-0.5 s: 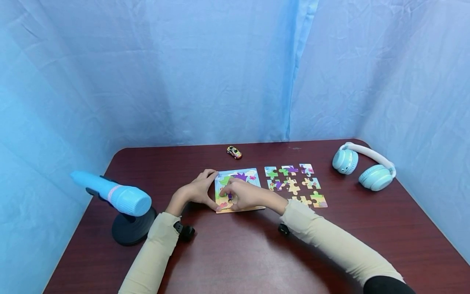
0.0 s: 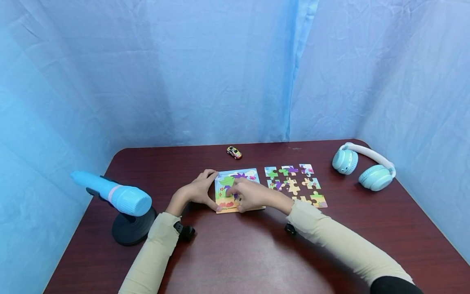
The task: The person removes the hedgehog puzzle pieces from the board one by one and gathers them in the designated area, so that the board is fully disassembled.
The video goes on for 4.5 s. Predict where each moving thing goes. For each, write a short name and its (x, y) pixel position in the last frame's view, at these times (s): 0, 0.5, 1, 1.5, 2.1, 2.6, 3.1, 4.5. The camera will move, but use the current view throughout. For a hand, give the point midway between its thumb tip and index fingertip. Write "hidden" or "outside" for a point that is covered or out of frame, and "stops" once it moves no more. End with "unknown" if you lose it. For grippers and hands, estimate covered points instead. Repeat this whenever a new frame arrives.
orange corner jigsaw piece: (231, 203) (244, 202) (256, 202) (269, 203) (277, 203) stops
right hand: (237, 202) (249, 201) (261, 202) (274, 203) (281, 203) stops

